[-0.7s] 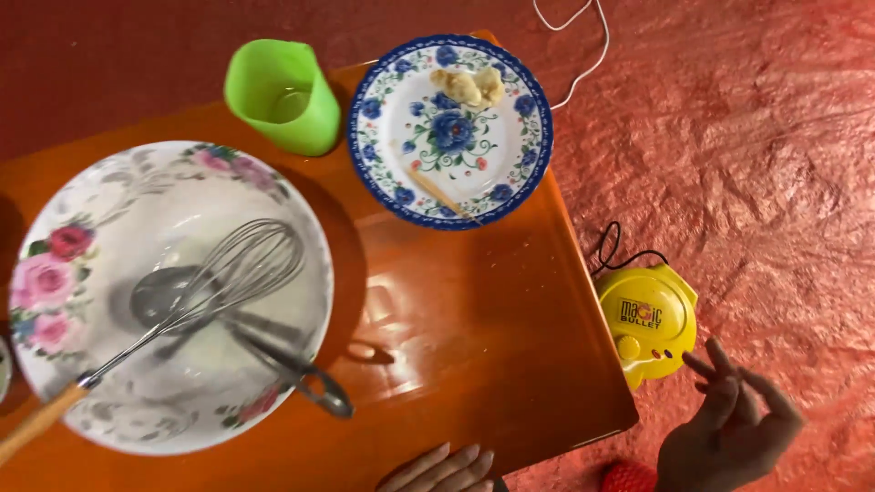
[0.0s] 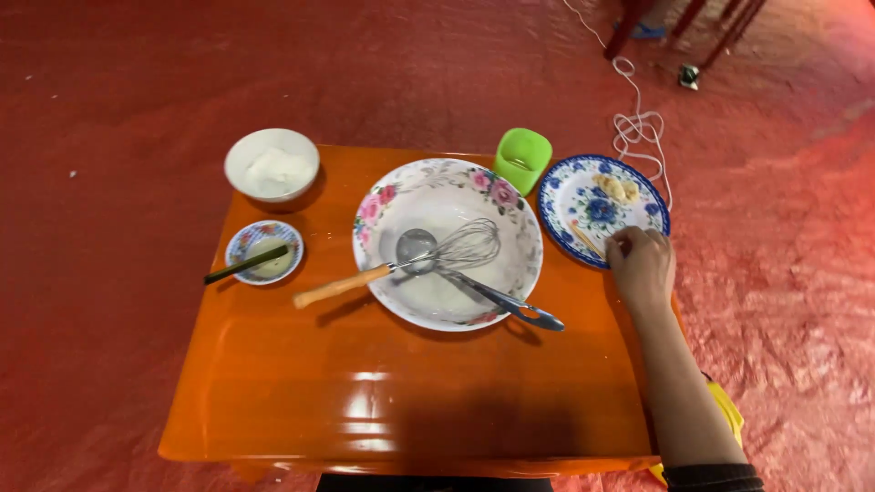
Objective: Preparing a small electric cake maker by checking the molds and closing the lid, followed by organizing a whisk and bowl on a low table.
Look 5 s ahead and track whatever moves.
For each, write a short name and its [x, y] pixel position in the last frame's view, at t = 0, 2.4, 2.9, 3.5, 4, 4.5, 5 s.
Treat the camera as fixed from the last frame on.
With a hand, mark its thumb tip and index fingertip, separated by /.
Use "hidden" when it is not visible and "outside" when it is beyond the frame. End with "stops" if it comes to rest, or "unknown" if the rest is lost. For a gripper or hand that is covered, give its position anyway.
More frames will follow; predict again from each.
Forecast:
right hand: [611, 241]/[616, 242] [595, 227]/[601, 228] [593, 235]/[598, 237] [604, 242]/[614, 252] [601, 243]/[604, 257] [595, 357]/[602, 346] [509, 319]/[521, 295]

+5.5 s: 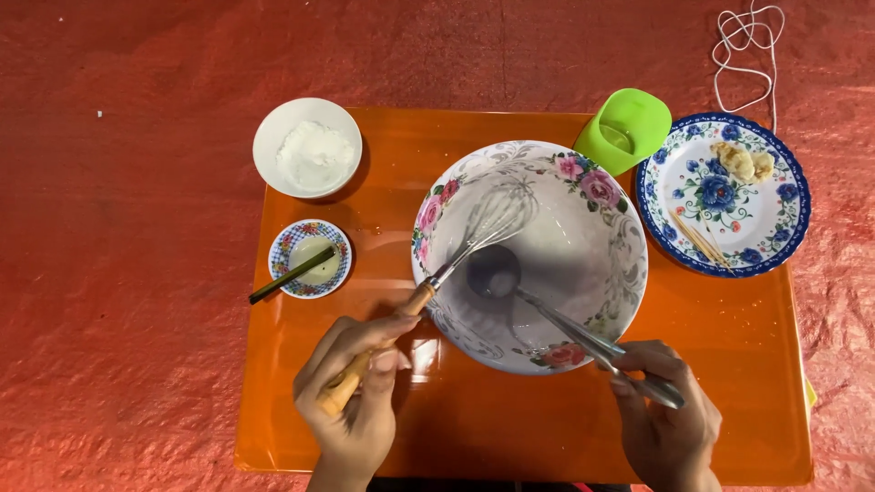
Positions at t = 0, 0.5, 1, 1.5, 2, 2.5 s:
wire whisk with wooden handle: [435, 283] [398, 328] [407, 338] [415, 357] [453, 354] [487, 323]
metal ladle: [567, 327] [591, 266] [617, 342] [548, 273] [515, 353] [476, 351]
left hand: [384, 350]/[406, 326] [344, 437]/[373, 400] [364, 444]/[387, 412] [369, 487]/[397, 439] [426, 453]/[442, 423] [497, 408]/[486, 376]
right hand: [624, 370]/[626, 361] [636, 305]/[641, 298] [686, 375]/[684, 366] [581, 325]/[586, 318] [526, 436]/[525, 414] [487, 458]/[479, 444]

